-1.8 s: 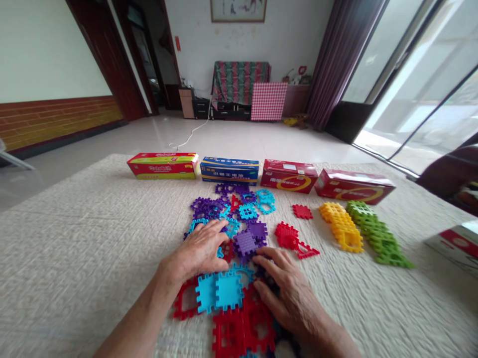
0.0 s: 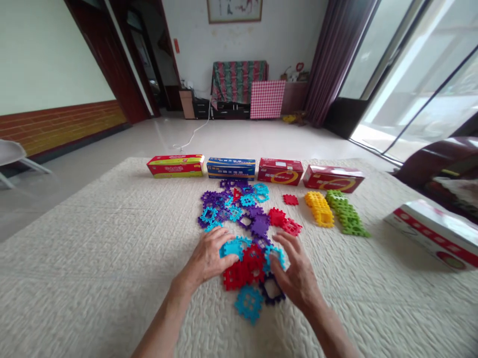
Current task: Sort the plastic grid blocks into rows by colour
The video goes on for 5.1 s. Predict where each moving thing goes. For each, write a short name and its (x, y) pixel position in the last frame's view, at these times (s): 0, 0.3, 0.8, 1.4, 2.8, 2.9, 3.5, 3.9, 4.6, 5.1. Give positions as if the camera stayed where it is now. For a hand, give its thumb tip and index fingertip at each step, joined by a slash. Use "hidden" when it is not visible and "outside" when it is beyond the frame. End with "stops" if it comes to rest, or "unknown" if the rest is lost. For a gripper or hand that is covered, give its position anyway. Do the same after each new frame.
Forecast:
bunch of red grid blocks: (253, 265) (246, 271) (243, 269) (248, 258) (280, 240) (280, 240) (257, 240) (289, 231) (294, 238) (294, 238)
red square grid block: (234, 276) (234, 276) hidden hidden (254, 250) (254, 247) (249, 244) hidden hidden hidden
red frame grid block: hidden hidden hidden hidden (264, 264) (264, 264) (264, 264) (264, 264) (266, 275) (262, 267)
solid light blue grid block: (232, 250) (235, 249) (231, 245) (226, 241) hidden hidden hidden hidden (227, 246) (227, 246)
left hand: (233, 254)/(236, 238) (236, 246)/(242, 236) (229, 240)/(236, 233) (220, 235)/(224, 229) (240, 254)/(248, 248) (243, 251)/(249, 244) (248, 241)/(256, 243) (243, 240)/(244, 239) (202, 263)/(211, 244) (202, 260)/(205, 245)
right hand: (275, 253)/(272, 236) (243, 284)/(249, 248) (244, 278)/(241, 247) (246, 264)/(242, 251) (275, 234)/(268, 233) (276, 235)/(267, 233) (260, 240)/(259, 231) (288, 231)/(292, 226) (277, 300)/(265, 280) (268, 282)/(260, 272)

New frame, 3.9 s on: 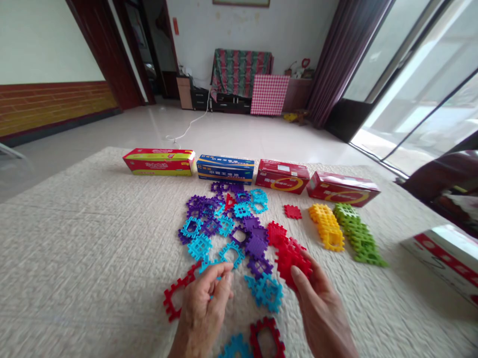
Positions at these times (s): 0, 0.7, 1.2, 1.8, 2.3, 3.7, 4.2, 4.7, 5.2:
bunch of red grid blocks: (293, 264) (302, 279) (302, 279) (302, 279) (302, 279) (302, 279) (299, 271) (283, 236) (289, 233)
red frame grid block: (176, 299) (177, 292) (178, 287) (194, 268) (192, 275) (319, 275) hidden hidden hidden
red frame grid block: (267, 339) (262, 350) (257, 338) (254, 318) (256, 317) (313, 274) hidden hidden hidden
red triangular grid block: (229, 202) (229, 202) (229, 202) (229, 202) (229, 202) (229, 202) (229, 202) (233, 201) (234, 191)
left hand: (231, 274)/(233, 267) (175, 300)/(191, 271) (175, 296)/(183, 271) (195, 269)/(195, 248) (184, 272)/(188, 255) (236, 253)/(243, 243) (231, 203)/(236, 195) (231, 203)/(236, 197) (234, 195)/(239, 185)
right hand: (292, 265)/(295, 250) outside/(258, 331) (261, 336)/(252, 317) (262, 342)/(250, 315) (259, 311)/(253, 314) (311, 271)/(319, 258) (295, 284)/(301, 256) (281, 245)/(281, 220) (284, 239)/(292, 219)

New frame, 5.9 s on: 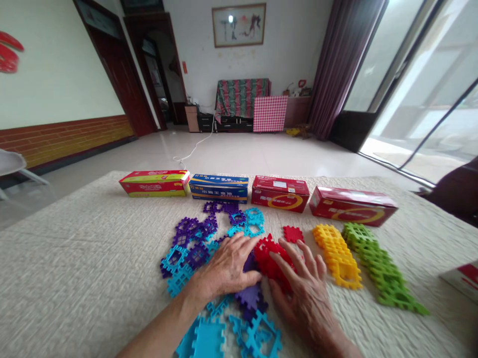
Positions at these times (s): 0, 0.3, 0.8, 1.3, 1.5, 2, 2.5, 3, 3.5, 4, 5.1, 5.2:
bunch of red grid blocks: (275, 263) (275, 261) (276, 262) (289, 269) (290, 271) (297, 270) (297, 284) (297, 292) stops
red square grid block: hidden hidden hidden hidden hidden hidden hidden (301, 261) (297, 258) (299, 253) (294, 234) (294, 234)
solid purple grid block: (249, 290) (228, 283) (211, 267) stops
left hand: (258, 275)/(263, 239) (237, 264)/(245, 242) (245, 335)/(260, 302) (274, 246)/(268, 235) (272, 246)/(271, 236) (273, 245)/(276, 238) (270, 246)/(279, 242) (269, 248)/(277, 242) (271, 243)/(278, 240) (270, 238)/(275, 237) stops
right hand: (278, 276)/(269, 253) (278, 277)/(271, 254) (279, 276)/(273, 255) (283, 276)/(279, 252) (282, 276)/(279, 251) (296, 268)/(294, 245) (309, 271)/(297, 250) (308, 263)/(299, 253) (304, 258)/(297, 250) (309, 258)/(299, 251) (304, 240)/(295, 236) (305, 241)/(292, 233)

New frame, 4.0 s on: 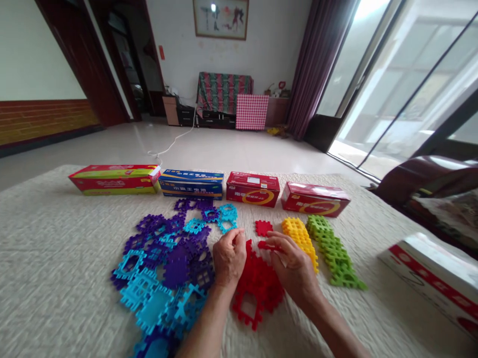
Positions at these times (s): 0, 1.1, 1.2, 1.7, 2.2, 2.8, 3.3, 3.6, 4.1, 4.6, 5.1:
red square grid block: (266, 246) (264, 228) (264, 228) (264, 227) (264, 227) (264, 227) (264, 227) (264, 227) (264, 227) hidden hidden
red grid block with round hole: hidden hidden hidden hidden (269, 289) (276, 274) (280, 270) (280, 278) (284, 272) (265, 226) (261, 223)
right hand: (274, 250)/(265, 244) (273, 233)/(264, 230) (273, 234)/(262, 227) (278, 285)/(275, 260) (274, 316)/(261, 275) (281, 286)/(275, 260) (288, 283)/(279, 255) (298, 305)/(270, 263) (294, 278)/(272, 258) (267, 233)/(260, 218) (257, 256)/(252, 247)

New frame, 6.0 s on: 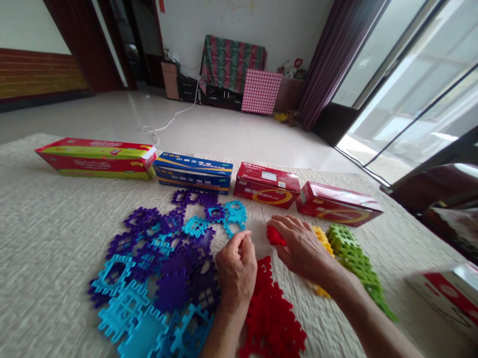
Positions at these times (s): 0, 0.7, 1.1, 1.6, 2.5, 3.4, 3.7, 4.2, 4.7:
red frame grid block: hidden (278, 251) (282, 266) (279, 233) (279, 234) (279, 234) (279, 234) (279, 234) hidden
red window grid block: hidden hidden hidden hidden hidden (289, 335) (288, 328) (294, 282) (280, 233)
right hand: (283, 243)/(268, 226) (288, 258)/(281, 250) (291, 277)/(285, 272) (288, 240)/(280, 233) (295, 314)/(286, 280) outside/(294, 305) (297, 355)/(292, 308) (302, 302)/(296, 274) (293, 247)/(288, 227)

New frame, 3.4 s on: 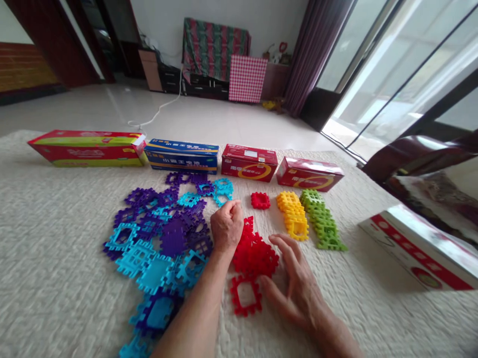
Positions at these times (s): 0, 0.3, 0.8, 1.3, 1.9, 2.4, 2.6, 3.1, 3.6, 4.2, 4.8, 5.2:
red window grid block: (265, 261) (265, 258) (269, 226) (261, 199) (261, 199) (261, 199) (261, 199) (261, 199) (261, 199) hidden hidden hidden
red window grid block: hidden hidden (258, 258) (258, 258) (267, 259) (267, 259) (268, 252) (273, 251) (271, 258) (260, 197) stops
right hand: (268, 275)/(269, 240) (271, 274)/(267, 243) (274, 238)/(268, 218) (270, 204)/(264, 189) (261, 264)/(255, 240) (264, 265)/(255, 245) (269, 260)/(261, 240) (280, 253)/(271, 232) (291, 274)/(257, 244) (256, 198)/(259, 190) (262, 199)/(263, 200) (249, 266)/(241, 234)

